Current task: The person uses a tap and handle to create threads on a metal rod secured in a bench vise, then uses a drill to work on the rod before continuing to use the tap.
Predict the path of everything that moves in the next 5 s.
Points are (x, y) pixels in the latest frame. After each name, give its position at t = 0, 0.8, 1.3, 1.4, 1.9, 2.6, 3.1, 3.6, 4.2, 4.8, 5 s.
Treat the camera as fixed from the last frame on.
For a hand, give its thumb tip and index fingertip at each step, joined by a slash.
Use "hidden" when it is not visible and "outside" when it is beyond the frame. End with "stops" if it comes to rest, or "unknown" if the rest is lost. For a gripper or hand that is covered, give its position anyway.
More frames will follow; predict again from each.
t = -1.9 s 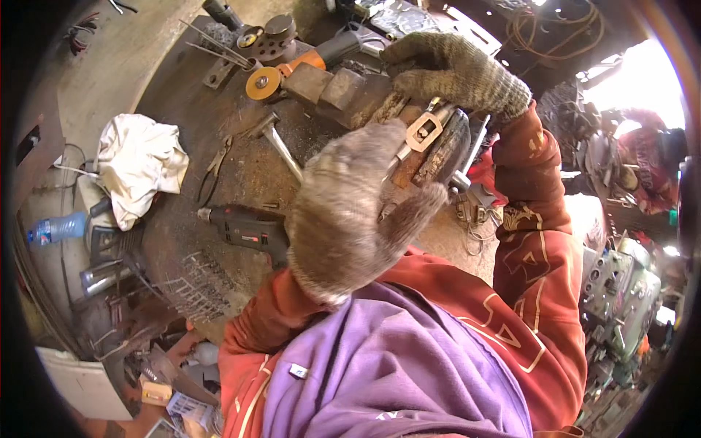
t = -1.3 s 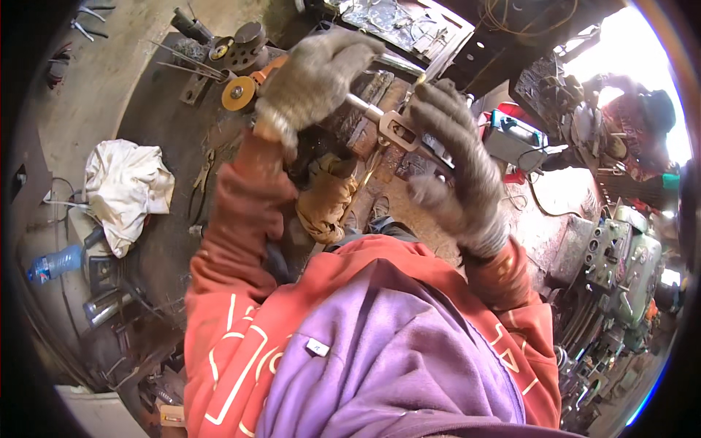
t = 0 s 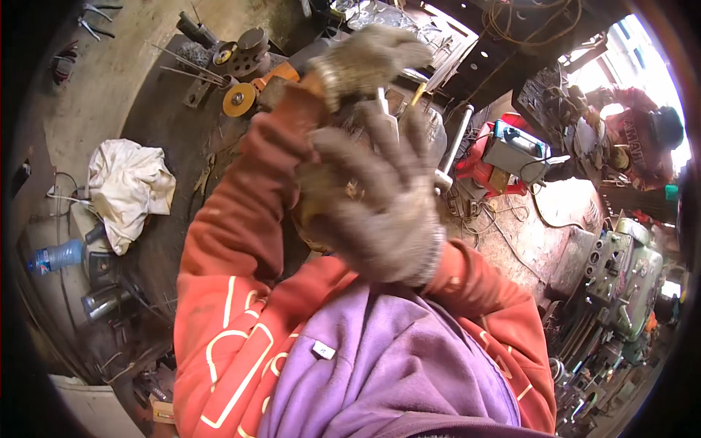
silver tap wrench with tap: (388, 127) (400, 142) (403, 139) (394, 138) (396, 140) (389, 138) (396, 141) (394, 143) (377, 138) (390, 133) (379, 134)
left hand: (427, 74)/(430, 55) (326, 87)/(331, 70) (475, 97)/(479, 94) (452, 71)/(450, 57) (341, 104)/(334, 84) (375, 84)/(373, 64) (337, 99)/(340, 81) (388, 74)/(407, 67) (386, 160)/(375, 112) (429, 86)/(431, 76) (399, 59)/(397, 51)
right hand: (316, 215)/(307, 170) (407, 125)/(388, 77) (263, 206)/(253, 151) (259, 210)/(247, 158) (394, 103)/(377, 73) (334, 52)/outside (439, 79)/(395, 54) (393, 225)/(416, 105) (349, 69)/(349, 43) (265, 271)/(249, 186) (259, 289)/(215, 194)

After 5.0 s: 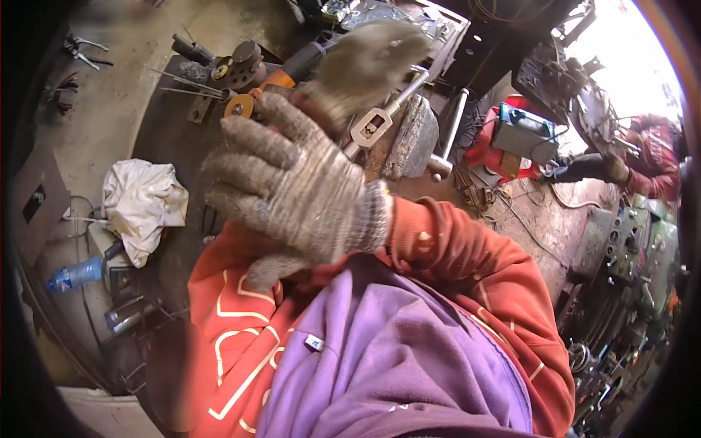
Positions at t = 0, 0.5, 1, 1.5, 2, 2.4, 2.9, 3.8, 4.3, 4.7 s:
silver tap wrench with tap: (371, 127) (373, 127) (389, 112) (367, 130) (367, 126) (384, 116) (376, 128) (364, 103) (378, 122) (374, 113)
left hand: (379, 51)/(380, 44) (324, 124)/(309, 116) (394, 60)/(413, 50) (315, 111)/(328, 98) (335, 61)/(342, 45) (340, 54)/(357, 40) (300, 89)/(317, 87) (460, 204)/(468, 188) (314, 99)/(307, 64) (459, 140)/(461, 123)
right hand: (261, 282)/(215, 196) (357, 84)/(329, 63) (307, 227)/(288, 155) (327, 66)/(338, 16) (365, 197)/(353, 110) (284, 253)/(266, 138) (398, 161)/(405, 112) (424, 136)/(421, 108) (433, 122)/(415, 93) (399, 140)/(425, 110)

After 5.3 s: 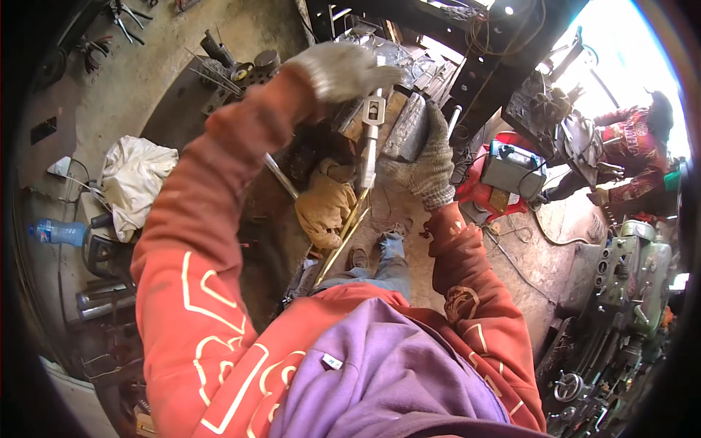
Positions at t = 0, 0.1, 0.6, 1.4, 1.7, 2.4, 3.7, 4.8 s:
silver tap wrench with tap: (375, 111) (364, 116) (382, 108) (375, 105) (378, 104) (376, 106) (389, 107) (402, 114)
left hand: (388, 80)/(358, 87) (417, 98)/(407, 89) (373, 103)/(342, 95) (358, 93)/(379, 84) (398, 84)/(388, 76) (368, 90)/(369, 82) (386, 94)/(386, 84) (400, 134)/(380, 114)
right hand: (377, 158)/(432, 102) (376, 155)/(426, 104) (377, 164)/(435, 105) (379, 157)/(425, 102) (370, 162)/(426, 102) (375, 162)/(437, 103) (387, 163)/(441, 108) (409, 144)/(455, 107)

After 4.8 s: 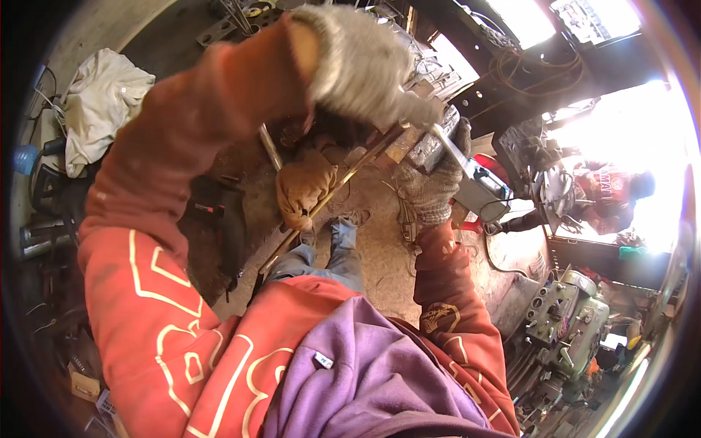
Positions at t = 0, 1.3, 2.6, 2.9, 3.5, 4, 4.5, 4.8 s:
silver tap wrench with tap: (422, 116) (380, 106) (374, 104) (393, 119) (363, 105) (354, 101) (368, 106) (378, 109)
left hand: (415, 137)/(395, 106) (358, 214)/(351, 205) (355, 164)/(335, 151) (439, 122)/(413, 95) (379, 91)/(365, 77) (320, 88)/(323, 74) (430, 111)/(434, 93) (402, 90)/(394, 78)
right hand: (409, 145)/(464, 123) (364, 155)/(435, 109) (357, 163)/(431, 107) (366, 154)/(436, 108) (358, 156)/(438, 108) (357, 160)/(434, 110) (360, 146)/(428, 107) (361, 148)/(438, 109)

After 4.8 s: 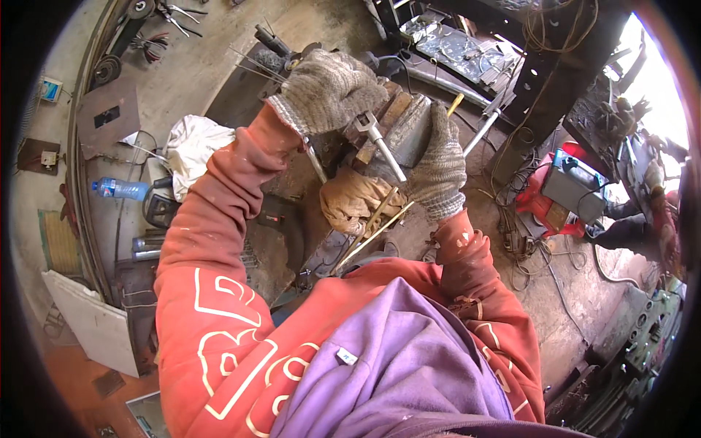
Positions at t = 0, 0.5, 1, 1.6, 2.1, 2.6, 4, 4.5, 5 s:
silver tap wrench with tap: (366, 122) (328, 121) (376, 119) (339, 112) (387, 104) (368, 110) (380, 120) (402, 99) (376, 103)
left hand: (378, 99)/(374, 90) (308, 262)/(320, 247) (392, 113)/(396, 100) (330, 279)/(347, 256) (391, 112)/(404, 84) (364, 97)/(384, 87) (356, 130)/(390, 122) (410, 105)/(408, 87) (340, 109)/(367, 66)
right hand: (381, 157)/(438, 101) (390, 163)/(453, 104) (347, 182)/(362, 137) (348, 159)/(354, 123) (356, 159)/(361, 136) (359, 160)/(366, 127) (359, 159)/(364, 131) (358, 152)/(365, 122) (362, 154)/(368, 127)

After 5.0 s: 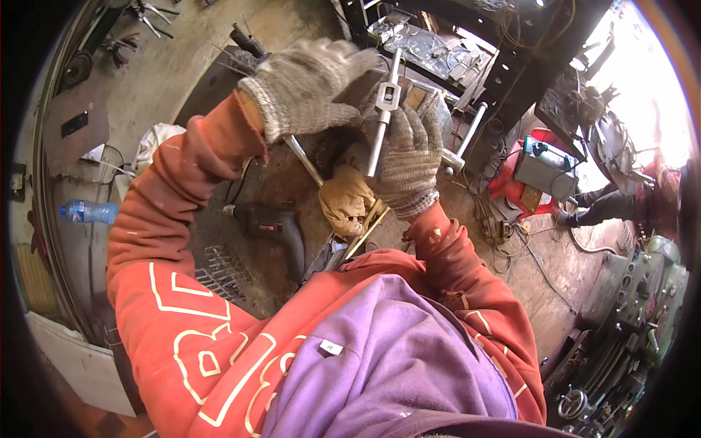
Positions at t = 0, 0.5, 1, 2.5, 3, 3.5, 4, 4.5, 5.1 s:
silver tap wrench with tap: (388, 96) (384, 98) (398, 108) (385, 97) (383, 102) (391, 99) (396, 100) (398, 99) (386, 97)
left hand: (349, 103)/(380, 60) (378, 109)/(387, 90) (396, 129)/(414, 96) (377, 79)/(386, 69) (388, 62)/(422, 28) (410, 102)/(387, 103) (389, 99)/(392, 80) (403, 121)/(393, 88) (374, 97)/(391, 85)

